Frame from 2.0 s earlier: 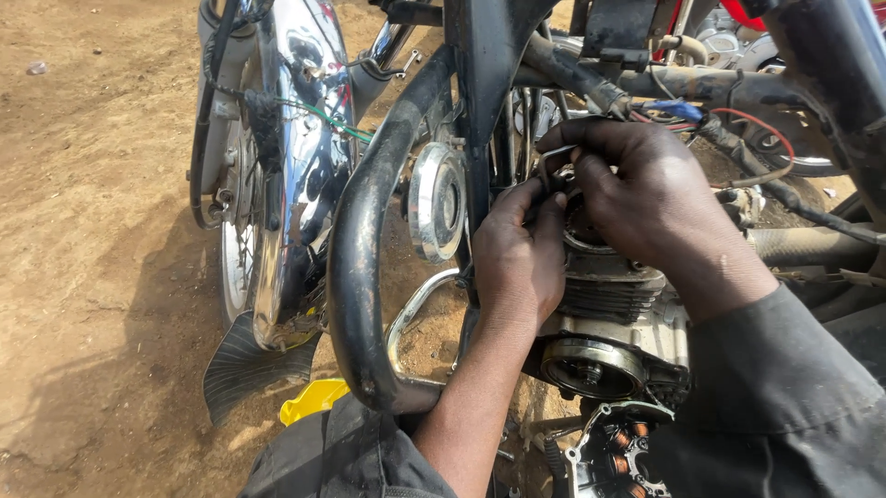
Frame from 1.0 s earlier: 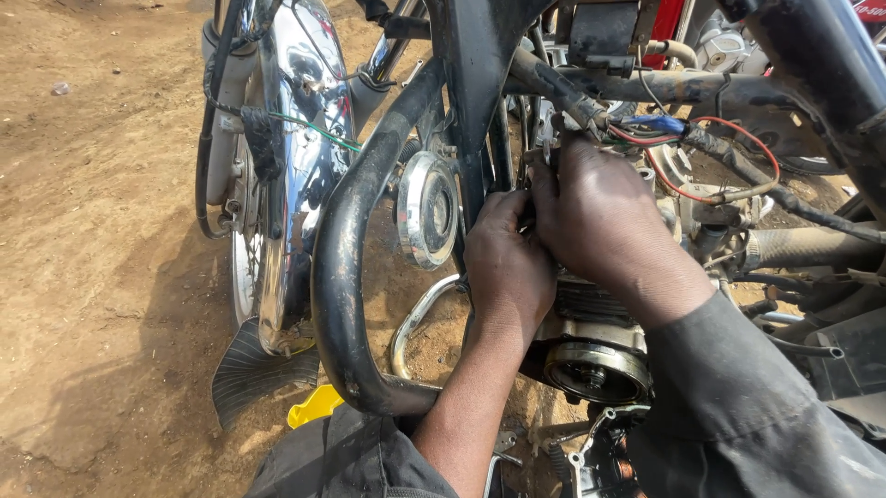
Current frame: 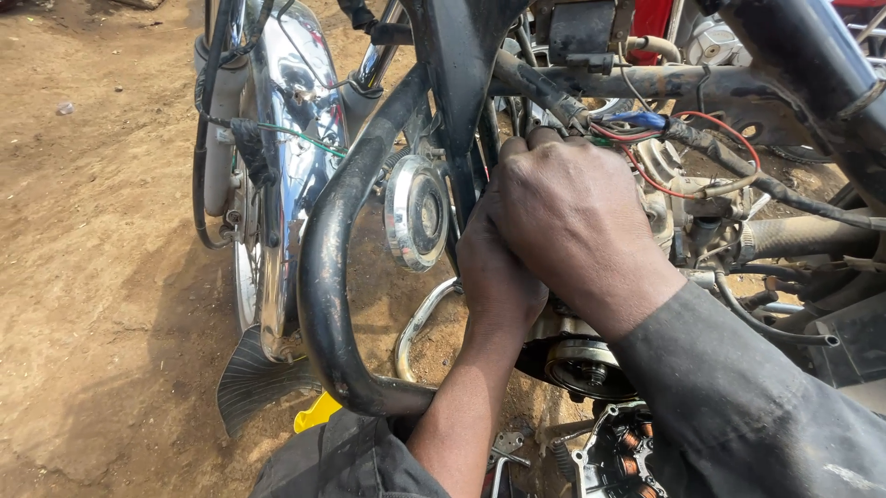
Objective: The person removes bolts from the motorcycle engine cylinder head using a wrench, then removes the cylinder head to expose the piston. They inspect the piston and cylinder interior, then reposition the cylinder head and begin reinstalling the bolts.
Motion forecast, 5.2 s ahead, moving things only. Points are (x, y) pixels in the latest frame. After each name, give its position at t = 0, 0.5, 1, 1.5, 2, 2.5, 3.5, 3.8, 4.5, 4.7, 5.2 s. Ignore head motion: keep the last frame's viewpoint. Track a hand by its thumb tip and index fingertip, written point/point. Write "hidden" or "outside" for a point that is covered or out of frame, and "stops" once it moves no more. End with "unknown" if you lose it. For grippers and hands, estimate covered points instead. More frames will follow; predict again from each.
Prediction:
left hand: (519, 208)/(518, 200) (528, 196)/(526, 184) (518, 215)/(521, 211) (516, 213)/(514, 218) (540, 200)/(524, 209) (532, 205)/(528, 200) (511, 199)/(520, 212) (525, 200)/(522, 194) (512, 222)/(528, 199) (525, 209)/(525, 193) (525, 211)/(527, 206)
right hand: (520, 187)/(525, 182) (547, 161)/(512, 165) (514, 175)/(527, 178) (517, 204)/(502, 210) (553, 182)/(515, 166) (541, 175)/(569, 144) (488, 170)/(520, 181) (536, 165)/(538, 181) (514, 157)/(545, 160) (509, 163)/(507, 134) (548, 209)/(513, 217)

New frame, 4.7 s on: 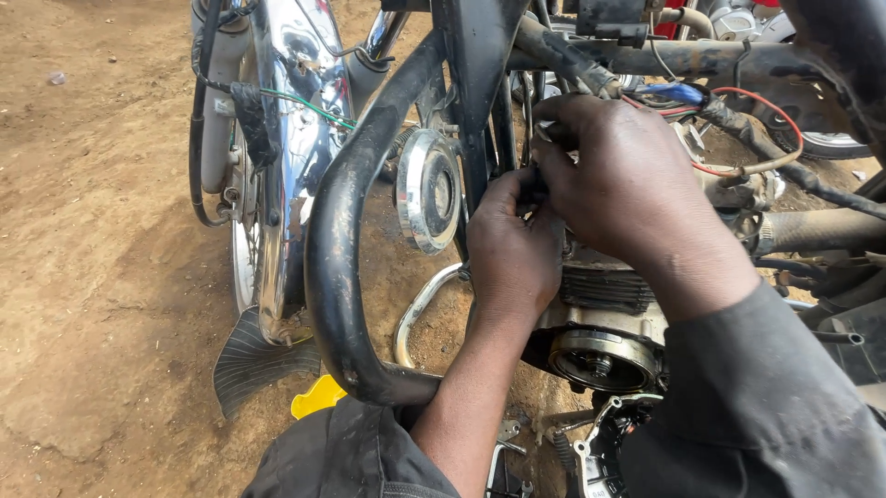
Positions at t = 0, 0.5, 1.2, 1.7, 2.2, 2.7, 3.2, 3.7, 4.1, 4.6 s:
dark L-shaped hex key: hidden hidden (569, 152) (562, 147) (556, 142) (561, 147) (566, 153) (564, 186) (562, 213) (556, 203)
left hand: (554, 195)/(554, 178) (554, 196)/(556, 192) (562, 179)/(556, 183) (550, 181)/(549, 183) (542, 207)/(554, 192) (555, 183)/(551, 179) (571, 189)/(560, 176) (564, 194)/(559, 177) (518, 205)/(546, 203) (547, 240)/(548, 204)
right hand: (541, 145)/(539, 115) (582, 195)/(545, 202) (597, 147)/(554, 141) (546, 153)/(617, 155) (561, 161)/(570, 167) (522, 169)/(529, 150) (578, 143)/(552, 144) (606, 180)/(574, 196) (565, 168)/(534, 158) (581, 160)/(536, 148)

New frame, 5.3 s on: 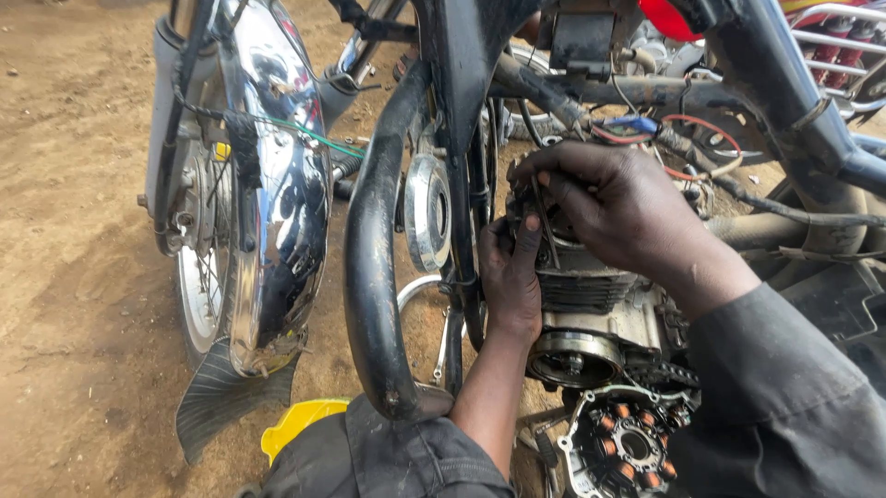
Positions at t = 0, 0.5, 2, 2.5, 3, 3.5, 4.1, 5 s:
dark L-shaped hex key: (544, 221) (547, 218) (554, 207) (554, 208) (628, 266) hidden hidden hidden
left hand: (528, 222)/(519, 215) (533, 209)/(544, 200) (536, 196)/(548, 186) (539, 197)/(552, 186) (515, 208)/(516, 194) (510, 212)/(518, 200) (509, 212)/(515, 206) (501, 218)/(498, 206)
right hand: (548, 177)/(520, 178) (562, 168)/(532, 169) (582, 159)/(561, 147) (580, 159)/(556, 151) (612, 203)/(593, 201) (595, 223)/(588, 197) (666, 226)/(691, 173) (673, 203)/(689, 218)

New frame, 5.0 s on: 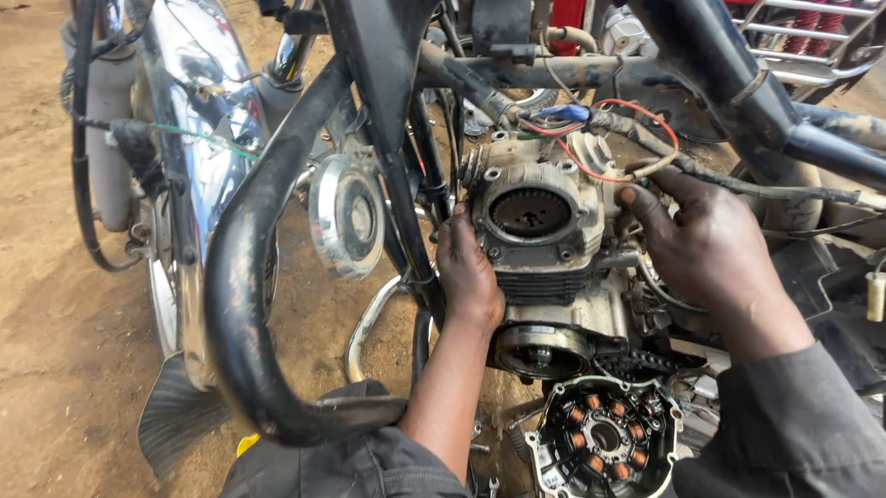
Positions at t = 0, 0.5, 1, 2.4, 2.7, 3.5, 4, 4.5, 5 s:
silver L-shaped hex key: hidden hidden hidden (482, 478) (482, 478) (482, 478) (482, 478) (557, 399) (658, 292)
left hand: (457, 215)/(459, 202) (465, 214)/(465, 202) (522, 226)/(518, 207) (538, 202)/(527, 190) (543, 205)/(535, 192) (548, 200)/(542, 185) (541, 203)/(534, 186) (546, 197)/(534, 193) (543, 198)/(536, 197)
right hand: (627, 191)/(645, 206) (630, 191)/(633, 168) (629, 200)/(637, 165) (631, 195)/(634, 167) (630, 192)/(635, 166) (715, 356)/(675, 337) (619, 442)/(603, 376) (635, 449)/(612, 395) (687, 267)/(672, 253)

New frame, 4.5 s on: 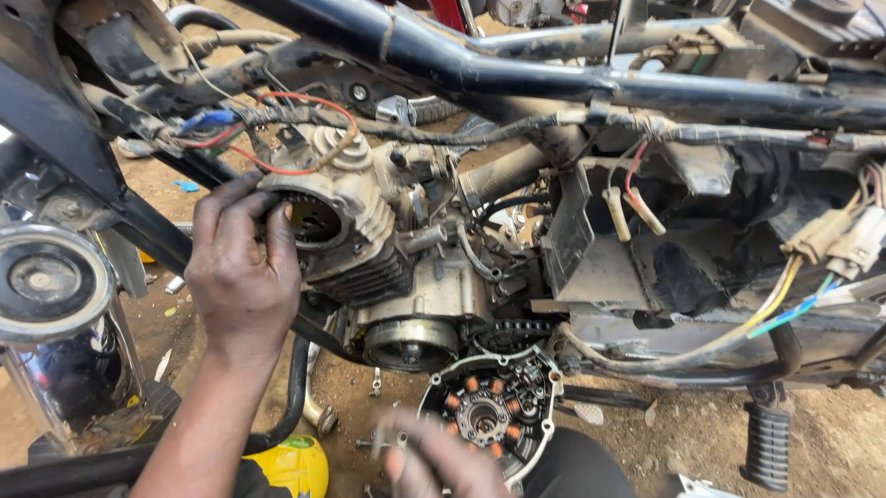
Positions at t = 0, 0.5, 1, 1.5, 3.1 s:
silver L-shaped hex key: (426, 389) (465, 258) (470, 283) (483, 283) (403, 483)
right hand: (400, 436)/(383, 384) (471, 227)/(464, 216) (463, 228)/(458, 227) (463, 227)/(464, 227) outside

